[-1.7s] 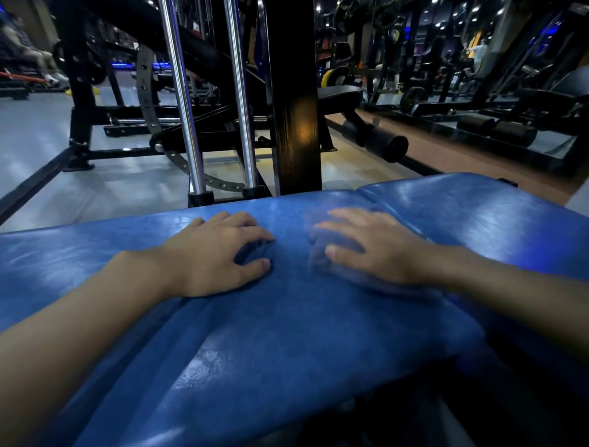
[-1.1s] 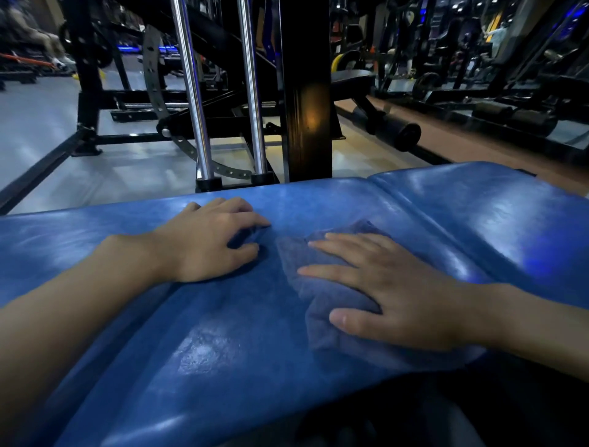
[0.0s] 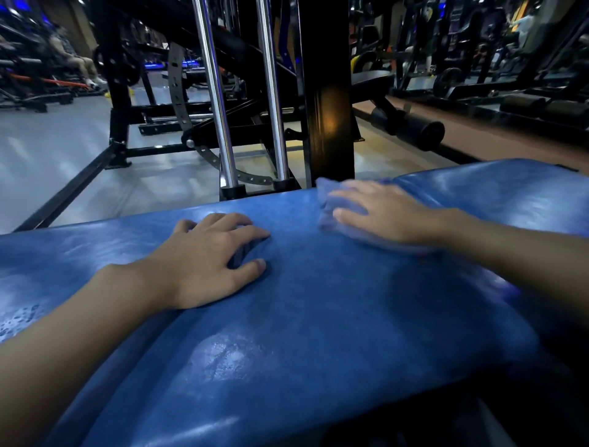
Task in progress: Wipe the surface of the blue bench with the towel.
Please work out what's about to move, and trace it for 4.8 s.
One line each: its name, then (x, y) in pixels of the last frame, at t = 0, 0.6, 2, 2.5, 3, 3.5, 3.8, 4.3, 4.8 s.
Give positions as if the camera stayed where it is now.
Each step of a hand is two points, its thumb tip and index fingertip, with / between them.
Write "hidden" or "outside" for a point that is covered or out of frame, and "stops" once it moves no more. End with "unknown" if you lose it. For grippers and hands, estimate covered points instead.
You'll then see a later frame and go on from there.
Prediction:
blue-purple towel: (371, 217) (352, 318) (339, 212) (309, 278) (301, 248) (289, 340) (280, 296) (218, 232) (220, 257)
left hand: (265, 260)/(272, 231) (243, 262)/(249, 232) (214, 274)/(226, 245) (200, 270)/(216, 242) (177, 278)/(196, 249) (289, 333)/(305, 281) (320, 336)/(332, 271) (257, 241)/(261, 214) (255, 274)/(269, 233)
right hand: (336, 209)/(326, 194) (317, 337)/(279, 283) (300, 205)/(302, 192) (264, 288)/(244, 252) (250, 248)/(252, 221) (323, 238)/(312, 219) (335, 254)/(320, 236) (335, 262)/(321, 240) (325, 270)/(310, 242)

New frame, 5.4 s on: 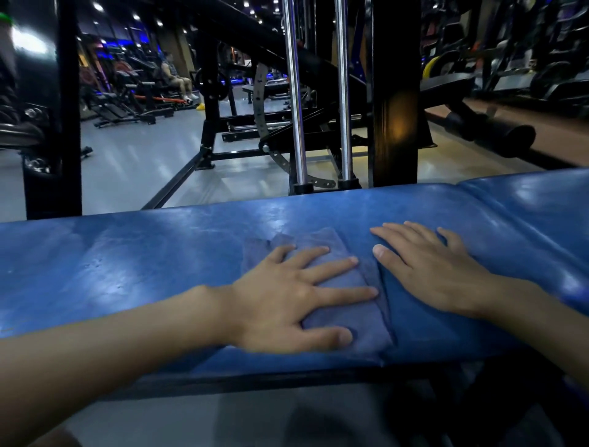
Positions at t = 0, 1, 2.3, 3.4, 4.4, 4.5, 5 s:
blue-purple towel: (319, 297) (285, 281) (219, 216) (213, 268) (182, 308) (187, 298) (179, 228)
left hand: (344, 334)/(372, 285) (298, 311)/(334, 271) (249, 219)/(254, 204) (232, 293)/(266, 255) (184, 345)/(237, 298) (189, 331)/(237, 286) (199, 235)/(216, 216)
right hand: (378, 245)/(370, 228) (338, 252)/(343, 229) (302, 269)/(312, 247) (291, 260)/(298, 244) (254, 254)/(276, 238) (244, 255)/(268, 237) (248, 267)/(268, 243)

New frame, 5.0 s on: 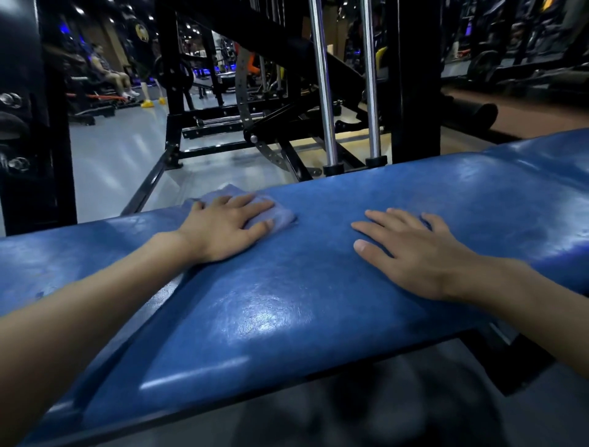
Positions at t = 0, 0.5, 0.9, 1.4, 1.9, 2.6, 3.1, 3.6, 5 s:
blue-purple towel: (239, 217) (263, 235) (236, 227) (234, 231) (253, 289) (207, 230) (199, 229) (218, 293) (149, 226)
left hand: (272, 221)/(271, 202) (289, 250)/(302, 220) (271, 235)/(277, 212) (260, 242)/(272, 215) (279, 324)/(311, 275) (230, 241)/(248, 215) (220, 240)/(239, 215) (240, 329)/(275, 280) (181, 230)/(195, 213)
right hand: (362, 241)/(352, 219) (352, 236)/(342, 217) (349, 243)/(339, 223) (326, 251)/(319, 227) (322, 242)/(318, 228) (309, 254)/(309, 230) (291, 256)/(292, 236) (290, 261)/(292, 233) (258, 265)/(262, 237)

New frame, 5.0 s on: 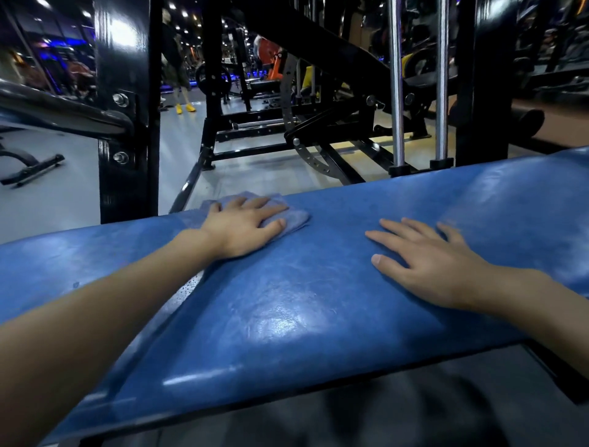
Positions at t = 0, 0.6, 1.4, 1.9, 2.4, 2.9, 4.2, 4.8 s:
blue-purple towel: (248, 217) (248, 218) (252, 229) (293, 293) (220, 219) (259, 276) (189, 230) (172, 228)
left hand: (282, 221)/(284, 207) (276, 219)/(284, 205) (273, 234)/(284, 215) (318, 330)/(349, 284) (251, 220)/(257, 208) (277, 295)/(302, 259) (220, 236)/(231, 218) (197, 233)/(213, 216)
right hand: (374, 254)/(364, 229) (376, 252)/(365, 227) (369, 252)/(362, 232) (362, 255)/(360, 230) (335, 262)/(332, 235) (322, 257)/(320, 232) (295, 265)/(298, 239) (266, 279)/(270, 251)

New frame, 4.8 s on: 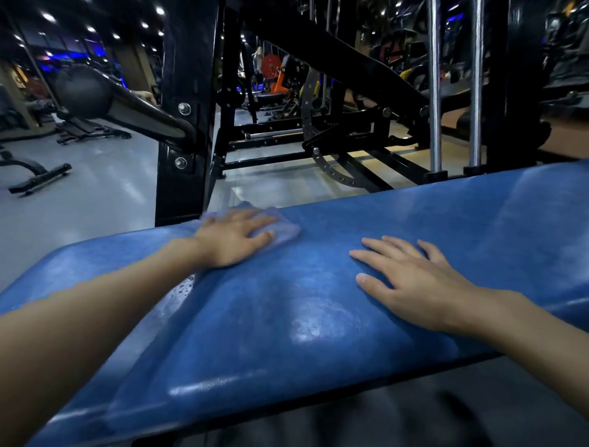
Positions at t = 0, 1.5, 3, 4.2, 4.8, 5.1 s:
blue-purple towel: (244, 228) (272, 292) (228, 316) (174, 259) (174, 333) (130, 248)
left hand: (274, 232)/(276, 217) (290, 318)/(315, 279) (239, 353)/(279, 305) (189, 267)/(214, 244) (176, 373)/(224, 319) (155, 250)/(175, 233)
right hand: (359, 272)/(350, 248) (335, 270)/(329, 247) (307, 284)/(302, 261) (261, 292)/(264, 265) (261, 286)/(265, 263) (224, 307)/(237, 275)

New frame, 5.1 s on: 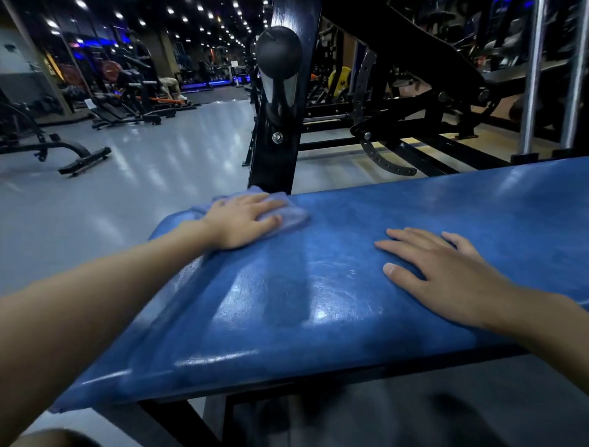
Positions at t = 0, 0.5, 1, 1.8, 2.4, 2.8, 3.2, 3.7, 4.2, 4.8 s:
blue-purple towel: (253, 214) (321, 304) (215, 218) (197, 240) (176, 286) (146, 347) (196, 350) (214, 343) (344, 339) (411, 312)
left hand: (282, 216)/(287, 203) (340, 339)/(367, 294) (245, 217)/(250, 206) (234, 236)/(240, 224) (205, 283)/(222, 252) (170, 375)/(194, 308) (223, 388)/(241, 311) (236, 393)/(258, 316) (317, 383)/(323, 275) (278, 338)/(284, 290)
right hand: (388, 263)/(373, 239) (387, 260)/(373, 239) (351, 272)/(340, 244) (335, 274)/(326, 248) (336, 275)/(325, 249) (337, 277)/(326, 249) (336, 276)/(329, 246) (346, 271)/(337, 253) (400, 288)/(386, 264) (360, 315)/(369, 286)

